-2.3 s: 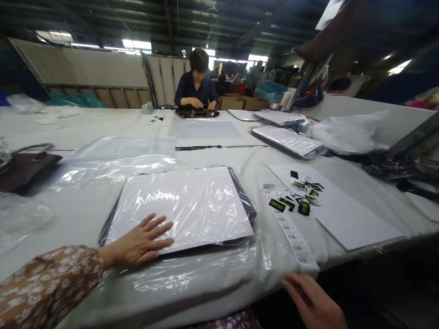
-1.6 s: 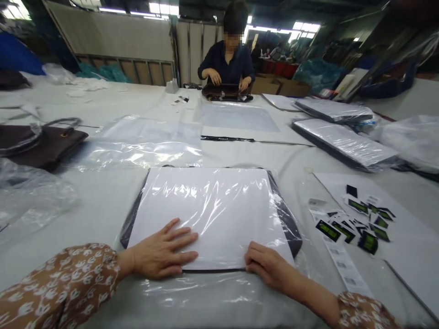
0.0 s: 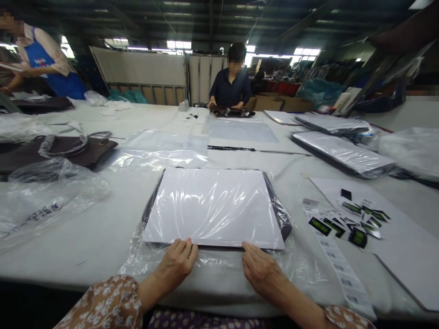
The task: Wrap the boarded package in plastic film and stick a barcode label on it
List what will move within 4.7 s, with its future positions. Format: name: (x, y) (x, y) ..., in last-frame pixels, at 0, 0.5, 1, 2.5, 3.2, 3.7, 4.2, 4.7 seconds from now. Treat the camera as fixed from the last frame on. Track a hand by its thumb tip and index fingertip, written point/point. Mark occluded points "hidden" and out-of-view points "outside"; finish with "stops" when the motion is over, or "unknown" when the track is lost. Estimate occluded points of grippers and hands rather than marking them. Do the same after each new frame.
plastic-wrapped package with white board: (215, 207) (215, 209) (214, 209) (209, 207) (214, 208) (212, 209) (220, 205) (223, 191)
left hand: (188, 253)/(196, 248) (192, 251)/(191, 254) (192, 252)/(189, 255) (203, 224)/(192, 238) (204, 223)/(190, 239) (203, 222)/(191, 239) (205, 216)/(193, 233) (195, 226)/(191, 230)
right hand: (248, 262)/(242, 261) (263, 289)/(240, 267) (260, 267)/(243, 257) (255, 214)/(266, 223) (312, 247)/(305, 249) (297, 223)/(298, 233) unknown

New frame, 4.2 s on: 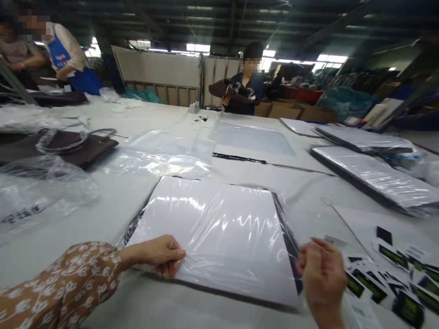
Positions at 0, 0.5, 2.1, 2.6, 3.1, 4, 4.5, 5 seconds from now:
plastic-wrapped package with white board: (214, 234) (223, 217) (212, 212) (214, 215) stops
left hand: (191, 251)/(175, 270) (179, 260)/(174, 264) (104, 243)/(111, 257) (109, 228)/(112, 241) (115, 226)/(117, 236) (99, 235)/(105, 237) (99, 234)/(107, 236) (105, 226)/(109, 234)

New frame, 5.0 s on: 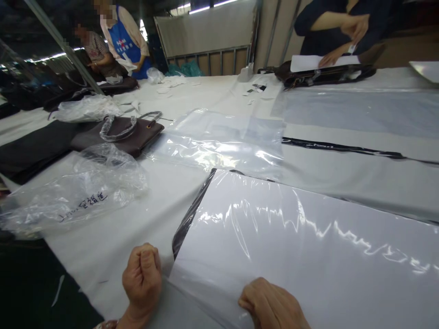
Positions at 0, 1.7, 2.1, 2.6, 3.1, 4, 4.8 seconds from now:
plastic-wrapped package with white board: (302, 254) (284, 268) (297, 264) (313, 293) (305, 305) stops
right hand: (250, 294)/(245, 305) outside outside unknown

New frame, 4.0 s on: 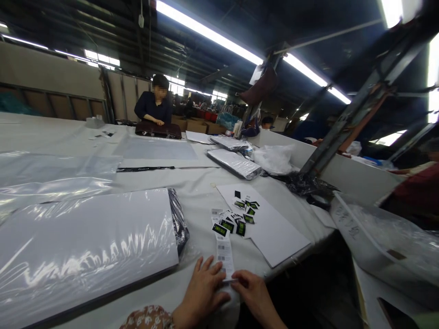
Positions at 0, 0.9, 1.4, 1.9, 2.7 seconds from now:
small white barcode label: hidden hidden hidden (148, 233) (106, 222)
left hand: (230, 299)/(230, 277) (234, 301)/(230, 272) (234, 298)/(226, 255) (78, 252)/(81, 227) unknown

